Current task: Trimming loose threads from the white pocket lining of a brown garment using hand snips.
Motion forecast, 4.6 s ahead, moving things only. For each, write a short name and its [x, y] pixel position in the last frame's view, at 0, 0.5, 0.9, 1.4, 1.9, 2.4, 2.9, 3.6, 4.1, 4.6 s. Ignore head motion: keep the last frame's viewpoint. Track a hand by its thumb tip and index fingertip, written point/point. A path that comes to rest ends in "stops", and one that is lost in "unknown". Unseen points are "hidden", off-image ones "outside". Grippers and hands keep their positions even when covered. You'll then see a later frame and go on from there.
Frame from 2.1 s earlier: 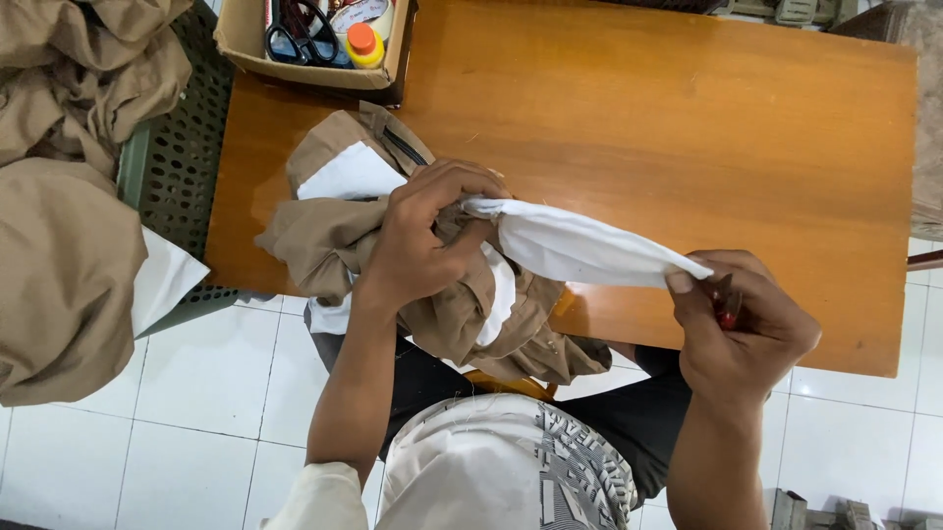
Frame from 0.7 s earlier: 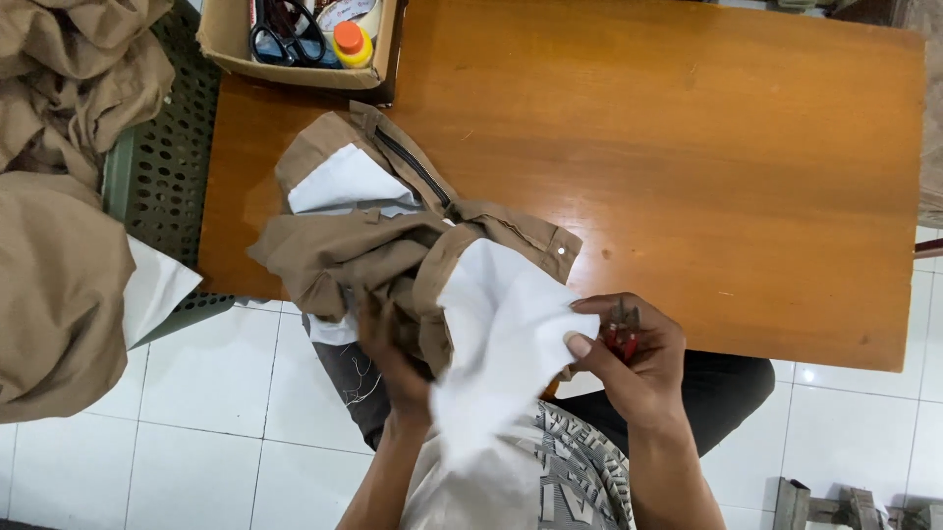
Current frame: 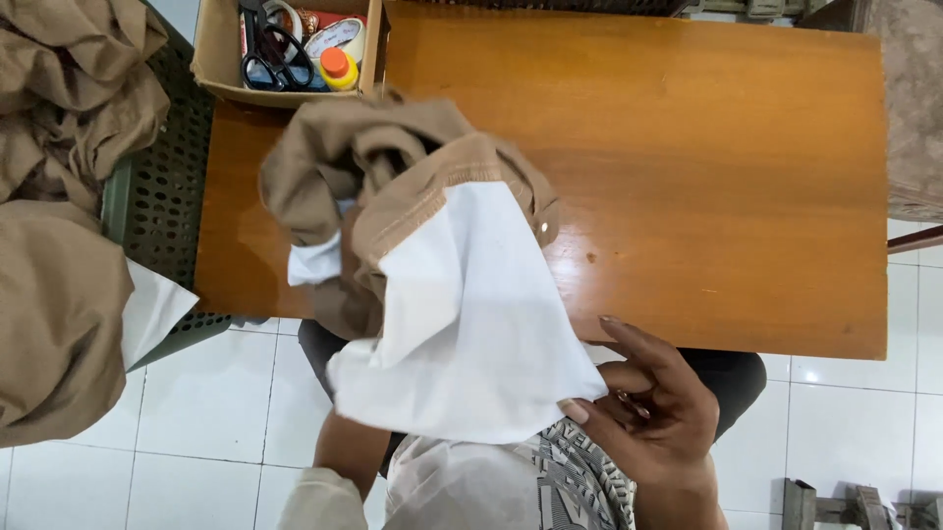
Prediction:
brown trousers with white pocket lining: [420, 236] [474, 137] [527, 179] [525, 186] [517, 187] [503, 194] [506, 201] stops
red-handled thread snips: [617, 365] [621, 382] [559, 334] [530, 359] [587, 361] [602, 338] [561, 295] [603, 308] [550, 300] [565, 278]
left hand: [426, 256]/[410, 221] [452, 200]/[438, 173] [454, 204]/[439, 179] [531, 233]/[488, 162] [477, 170]/[473, 191] [439, 228]/[443, 236] [485, 270]/[465, 258] [487, 272]/[485, 246] [482, 264]/[490, 239] [468, 264]/[496, 241]
right hand: [570, 404]/[613, 329] [558, 364]/[585, 340] [538, 319]/[532, 301] [522, 344]/[513, 327] [553, 341]/[561, 336] [562, 330]/[560, 308] [532, 279]/[532, 279] [552, 284]/[565, 276] [505, 284]/[518, 273] [527, 284]/[533, 290]

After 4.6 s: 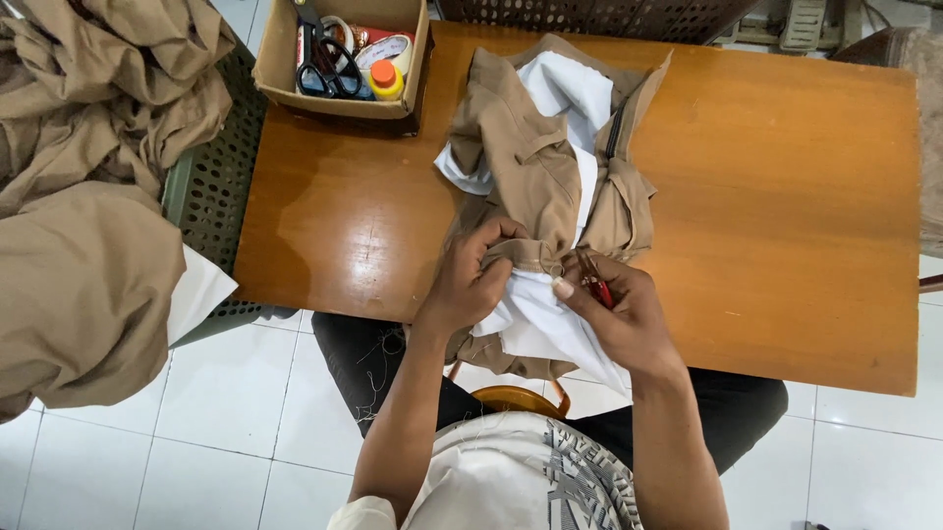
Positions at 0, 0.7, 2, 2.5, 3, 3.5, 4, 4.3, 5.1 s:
red-handled thread snips: [594, 280] [617, 263] [608, 316] [631, 345] [613, 334] [612, 323] [633, 325] [669, 339] [790, 390]
left hand: [500, 261]/[528, 241] [546, 270]/[516, 226] [549, 303]/[550, 297] [544, 299]/[553, 308] [545, 301]/[557, 306] [547, 301]/[552, 309] [535, 297]/[546, 304] [528, 288]/[540, 294] [520, 274]/[525, 282]
right hand: [556, 284]/[562, 290] [571, 262]/[576, 269] [559, 321]/[570, 307] [577, 319]/[594, 316] [564, 314]/[579, 303] [573, 302]/[571, 311] [599, 308]/[595, 320] [629, 314]/[624, 323] [749, 352]/[735, 369]

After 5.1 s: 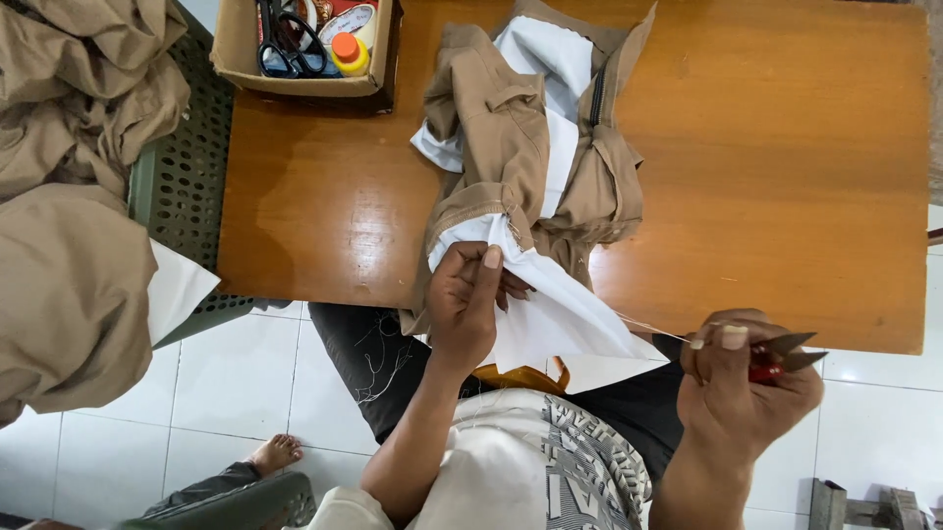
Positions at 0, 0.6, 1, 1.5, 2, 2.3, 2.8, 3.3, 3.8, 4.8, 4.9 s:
red-handled thread snips: [778, 359] [635, 370] [621, 374] [668, 356] [704, 378] [710, 381] [711, 376] [679, 366] [675, 372] [674, 353] [675, 347]
left hand: [493, 255]/[501, 262] [498, 253]/[504, 263] [503, 253]/[510, 258] [495, 251]/[503, 259] [484, 249]/[495, 261] [484, 248]/[493, 260] [623, 328]/[634, 310] [615, 333]/[603, 333] [619, 335]/[610, 345] [612, 332]/[600, 335] [616, 331]/[603, 336]
right hand: [735, 322]/[721, 340] [553, 368]/[587, 309] [577, 333]/[589, 334] [626, 320]/[636, 363] [676, 337]/[677, 350] [684, 336]/[680, 356] [674, 340]/[677, 344] [626, 349]/[633, 330] [626, 342]/[624, 365] [623, 332]/[612, 332] [628, 330]/[621, 341]

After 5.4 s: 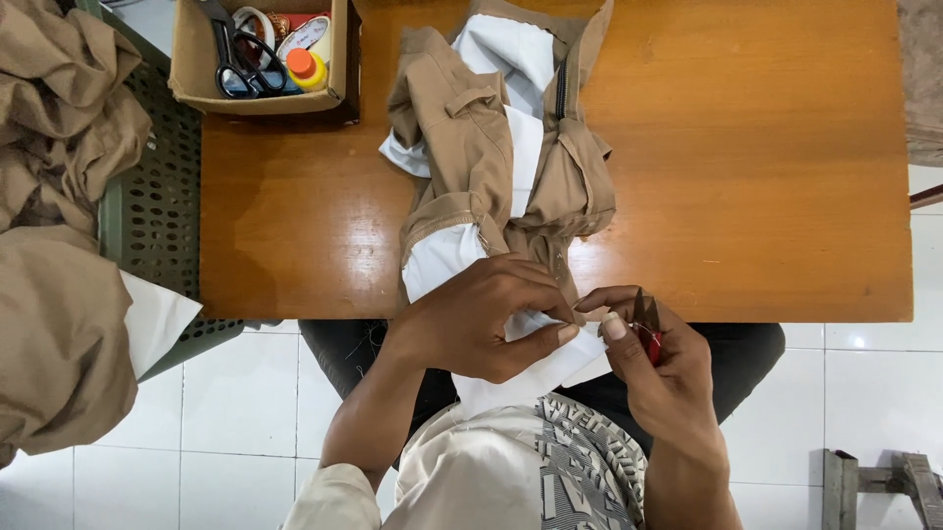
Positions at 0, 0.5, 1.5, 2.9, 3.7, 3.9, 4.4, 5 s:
red-handled thread snips: [645, 328] [664, 323] [642, 328] [641, 342] [684, 334] [664, 363] [647, 367] [667, 358]
left hand: [577, 334]/[570, 338] [573, 333]/[574, 339] [573, 346]/[572, 339] [570, 345]/[575, 347] [567, 337]/[566, 335] [567, 338]/[582, 335] [578, 366]/[575, 357] [585, 342]/[582, 346]
right hand: [610, 318]/[589, 320] [626, 314]/[598, 317] [602, 317]/[576, 310] [594, 334]/[607, 363] [638, 322]/[628, 334] [599, 380]/[594, 315] [595, 363]/[595, 374] [613, 338]/[609, 332]

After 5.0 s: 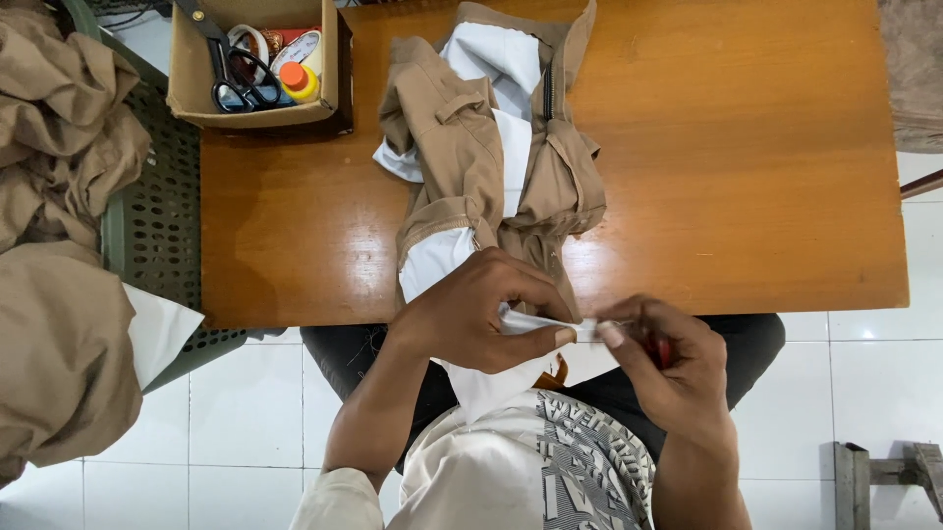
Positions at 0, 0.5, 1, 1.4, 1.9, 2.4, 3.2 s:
red-handled thread snips: [659, 347] [598, 343] [591, 320] [598, 324] [590, 320] [590, 318] [627, 310]
left hand: [574, 333]/[573, 338] [581, 315]/[575, 314] [585, 313]/[580, 315] [586, 319]/[587, 312] [581, 319]/[579, 314] [584, 320]/[578, 314] [567, 305]/[574, 314]
right hand: [605, 331]/[602, 325] [606, 359]/[591, 321] [598, 330]/[572, 355] [605, 338]/[589, 381] [596, 334]/[588, 385] [593, 329]/[575, 368] [579, 301]/[591, 274]

